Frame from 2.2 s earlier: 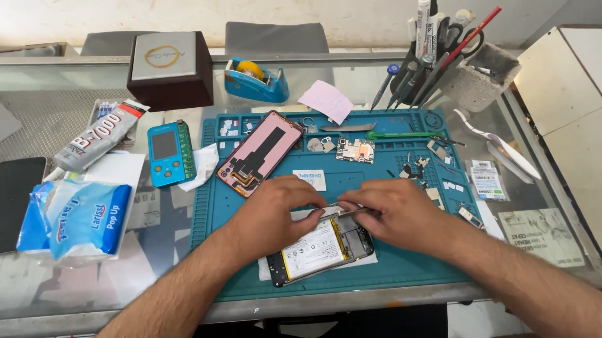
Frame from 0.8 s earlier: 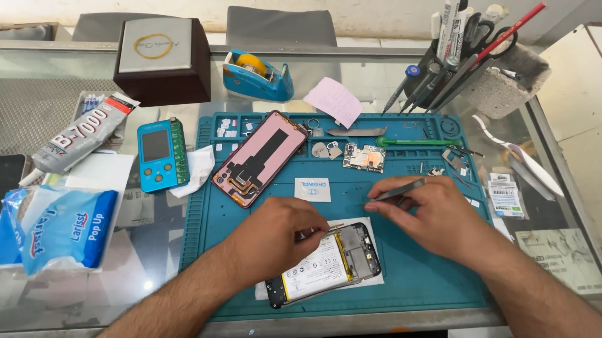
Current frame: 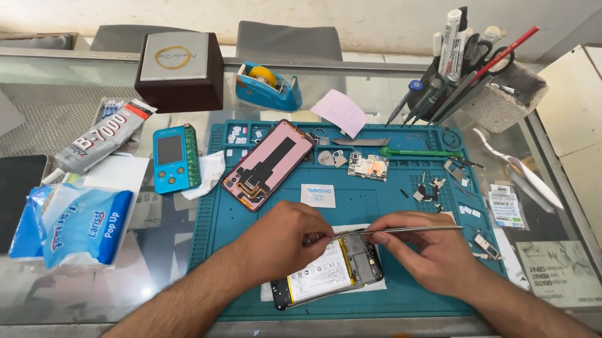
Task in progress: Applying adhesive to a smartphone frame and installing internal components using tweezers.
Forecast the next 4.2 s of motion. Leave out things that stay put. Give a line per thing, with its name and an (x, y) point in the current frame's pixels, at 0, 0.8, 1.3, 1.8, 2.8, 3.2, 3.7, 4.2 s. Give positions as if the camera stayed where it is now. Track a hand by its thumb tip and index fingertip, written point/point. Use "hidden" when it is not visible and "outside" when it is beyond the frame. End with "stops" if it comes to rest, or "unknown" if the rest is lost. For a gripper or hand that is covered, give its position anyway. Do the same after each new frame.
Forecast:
metal tweezers: (410, 229) (401, 237) (400, 239) (400, 238) (418, 231) (422, 235) (404, 235) (392, 247)
thin button flex cable: (335, 236) (334, 235) (335, 235) (334, 234) (335, 231) (333, 230) (329, 208) (334, 220)
left hand: (333, 242)/(337, 241) (333, 242)/(333, 245) (333, 241)/(334, 243) (333, 241)/(332, 243) (330, 237)/(335, 239) (328, 235)/(331, 237) (323, 218)/(326, 213) (328, 228)/(331, 222)
right hand: (377, 235)/(370, 231) (374, 241)/(364, 237) (371, 244)/(363, 237) (372, 243)/(365, 236) (383, 233)/(374, 228) (389, 233)/(378, 230) (373, 283)/(399, 246) (356, 298)/(366, 238)

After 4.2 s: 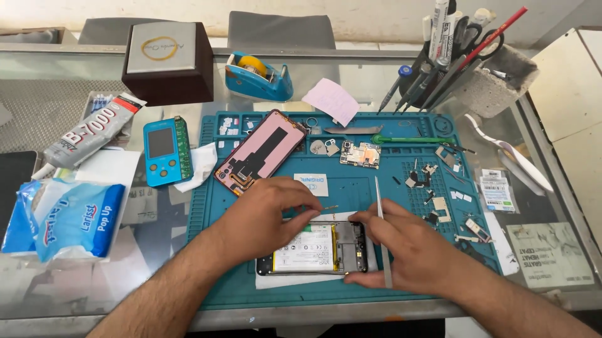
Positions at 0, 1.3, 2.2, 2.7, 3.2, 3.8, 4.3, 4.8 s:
metal tweezers: (383, 233) (375, 249) (413, 218) (398, 224) (393, 229) stops
thin button flex cable: (325, 208) (326, 216) (331, 220) stops
left hand: (320, 216)/(322, 210) (323, 220)/(327, 218) (324, 223)/(328, 222) stops
right hand: (349, 284)/(358, 225) (363, 258)/(369, 258) (378, 223)/(374, 205) (365, 228)/(358, 224) (362, 233)/(354, 226) stops

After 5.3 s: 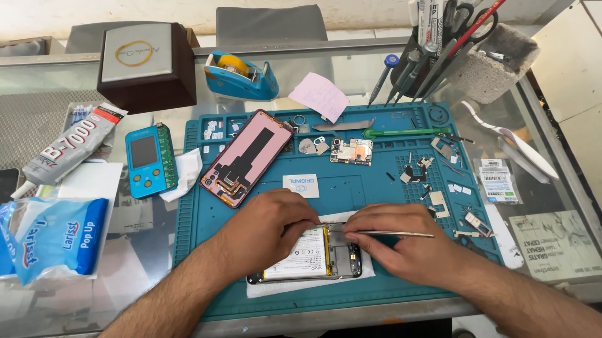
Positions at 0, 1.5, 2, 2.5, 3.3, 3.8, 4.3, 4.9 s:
metal tweezers: (383, 233) (381, 236) (381, 235) (381, 233) (381, 234) (381, 235) (385, 235) (425, 127)
left hand: (314, 223)/(319, 224) (314, 225)/(319, 225) (316, 227)/(319, 224) (314, 228)/(318, 224) (314, 226)/(317, 224) (313, 226)/(317, 223) (310, 233)/(310, 209) (304, 283)/(296, 223)
right hand: (350, 238)/(343, 232) (348, 241)/(344, 231) (348, 239)/(342, 231) (348, 237)/(342, 227) (348, 238)/(341, 227) (348, 238)/(343, 228) (350, 237)/(344, 229) (416, 141)/(431, 130)

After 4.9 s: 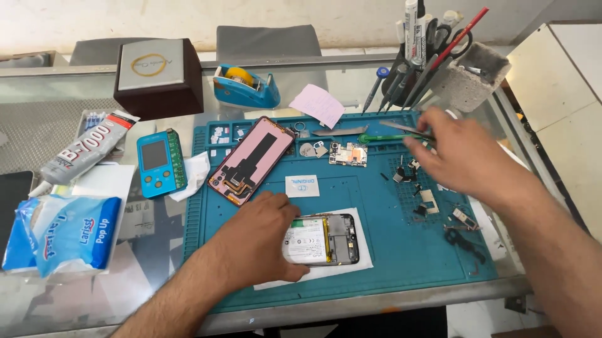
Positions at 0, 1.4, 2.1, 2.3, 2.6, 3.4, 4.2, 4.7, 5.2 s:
smartphone frame with battery: (305, 240) (332, 213) (306, 184) (293, 170) (298, 176) (311, 194) (314, 197) stops
metal tweezers: (414, 131) (390, 119) stops
phone motherboard: (348, 154) (348, 154) (348, 154) (345, 154) (348, 155) (371, 132) (336, 165) (328, 167) (327, 167)
left hand: (307, 275)/(299, 219) (336, 245)/(312, 197) (302, 192)/(306, 181) (291, 183)/(292, 167) (298, 198)/(296, 157) (315, 204)/(313, 180) (316, 204)/(314, 187) (316, 206)/(311, 189) (314, 204)/(311, 191)
right hand: (407, 143)/(420, 133) (367, 214)/(366, 185) (374, 132)/(361, 128) (362, 161)/(362, 137) (363, 160)/(362, 138) (398, 147)/(397, 129) (365, 176)/(365, 162) (360, 174)/(356, 160) (360, 175)/(355, 162)

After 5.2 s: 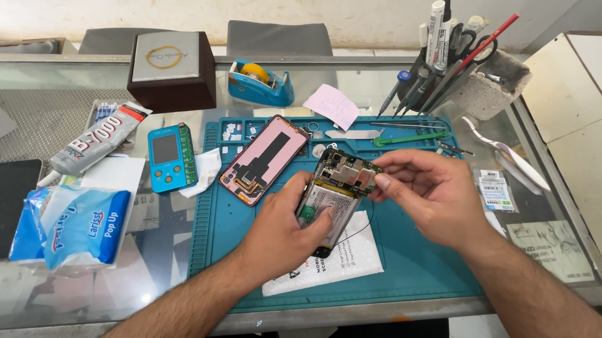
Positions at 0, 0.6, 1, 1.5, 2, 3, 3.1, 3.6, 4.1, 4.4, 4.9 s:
smartphone frame with battery: (330, 204) (284, 168) (301, 185) (308, 195) (315, 198) (318, 208) (318, 208) (318, 209) (321, 207) (322, 208) (319, 212)
metal tweezers: (408, 125) (408, 125) (408, 125) (402, 123) (478, 90) (382, 195) (379, 195) (372, 198) (406, 186) (454, 142) (383, 191)
phone motherboard: (350, 173) (362, 224) (351, 234) stops
left hand: (330, 209)/(326, 195) (287, 174)/(283, 152) (301, 190)/(298, 168) (304, 199)/(308, 177) (310, 203)/(315, 182) (321, 211)/(321, 192) (321, 211)/(320, 194) (321, 212)/(320, 196) (321, 211)/(319, 192) (322, 211)/(320, 193) (321, 215)/(320, 197)
right hand: (379, 182)/(374, 168) (387, 215)/(375, 212) (400, 164)/(393, 157) (416, 126)/(417, 126) (447, 120)/(449, 84) (349, 192)/(353, 180) (347, 193)/(351, 182) (343, 194)/(345, 185) (365, 180)/(372, 169) (410, 148)/(408, 137) (349, 190)/(348, 180)

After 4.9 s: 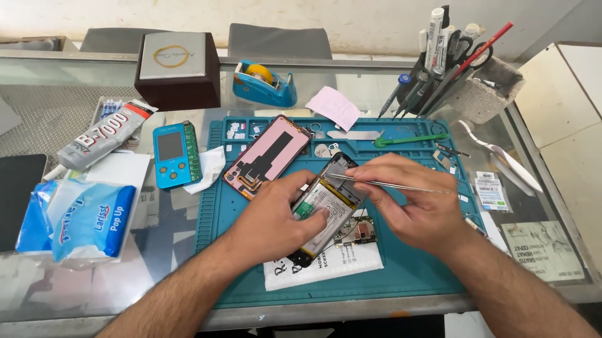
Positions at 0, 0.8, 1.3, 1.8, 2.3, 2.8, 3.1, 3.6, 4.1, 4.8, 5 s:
metal tweezers: (391, 185) (393, 185) (457, 96) (439, 93) (427, 109) (429, 105) (472, 92) (469, 142) (400, 197) (394, 200) (394, 201)
left hand: (326, 211)/(325, 195) (327, 212)/(324, 198) (320, 202)/(320, 186) (320, 204)/(317, 179) (321, 205)/(317, 180) (321, 204)/(317, 179) (323, 205)/(320, 187) (329, 215)/(325, 201) (331, 218)/(330, 203) stops
right hand: (355, 187)/(355, 177) (360, 188)/(360, 179) (433, 105)/(430, 97) (421, 109)/(422, 105) (428, 109)/(432, 106) (421, 110)/(427, 112) (440, 112)/(436, 112) (418, 163)/(410, 152) (355, 195)/(352, 180) (353, 197)/(349, 180) (352, 194)/(348, 182)

